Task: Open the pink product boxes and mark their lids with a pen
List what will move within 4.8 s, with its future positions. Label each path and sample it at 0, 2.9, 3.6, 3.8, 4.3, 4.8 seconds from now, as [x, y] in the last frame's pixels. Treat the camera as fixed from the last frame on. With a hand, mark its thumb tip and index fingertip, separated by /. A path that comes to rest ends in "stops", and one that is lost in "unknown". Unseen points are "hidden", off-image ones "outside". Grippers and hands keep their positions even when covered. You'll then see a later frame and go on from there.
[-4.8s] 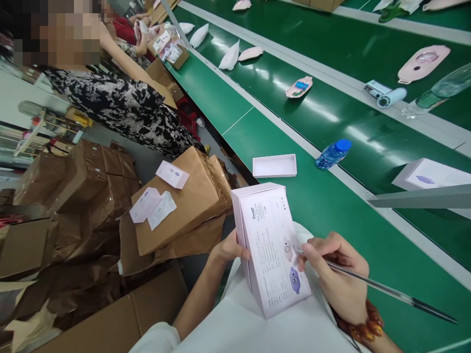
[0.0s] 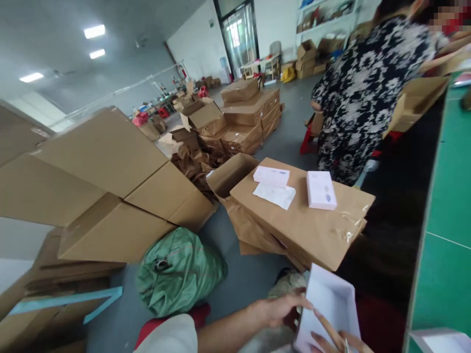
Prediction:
pink two-piece product box: [442, 342] [442, 342] [442, 342] [442, 342] outside outside

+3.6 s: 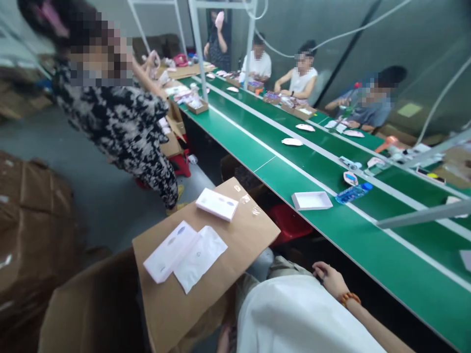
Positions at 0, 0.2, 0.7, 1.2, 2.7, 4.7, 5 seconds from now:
pink two-piece product box: [312, 201] [312, 201] [321, 194] [331, 204] [385, 211] [428, 217] [431, 213]
clear pen with black cap: hidden hidden hidden [347, 225] [369, 220] stops
right hand: [308, 266]/[311, 269] [306, 247]/[308, 248] [322, 231]/[323, 231] [340, 223]/[342, 225] [363, 217]/[347, 217] unknown

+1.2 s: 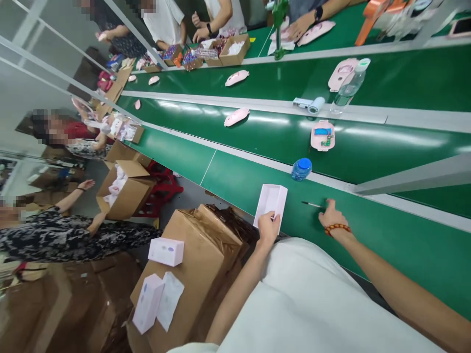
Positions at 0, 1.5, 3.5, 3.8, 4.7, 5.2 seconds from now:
pink two-piece product box: [271, 205] [276, 250] [299, 280] [288, 285] [276, 284] [279, 283]
left hand: [276, 216]/[278, 217] [286, 268]/[273, 226] [251, 262]/[249, 244] [252, 270]/[255, 251] [239, 258]/[268, 224] unknown
right hand: [307, 205]/[314, 203] [284, 235]/[281, 227] unknown

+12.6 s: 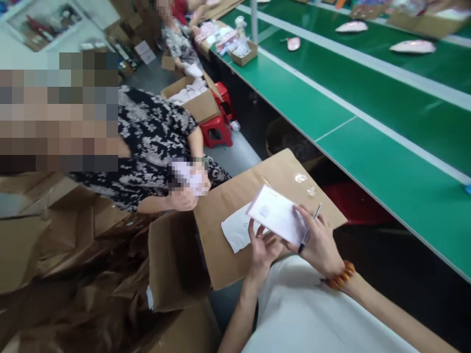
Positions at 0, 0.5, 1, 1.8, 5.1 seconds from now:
pink two-piece product box: [278, 215] [363, 232] [389, 205] [469, 207] hidden
clear pen with black cap: [310, 227] [430, 252] outside outside outside
left hand: [278, 244]/[255, 221] [379, 257]/[331, 215] outside/[424, 189] outside unknown
right hand: [284, 236]/[292, 209] [408, 233]/[388, 229] [452, 236]/[440, 209] outside outside

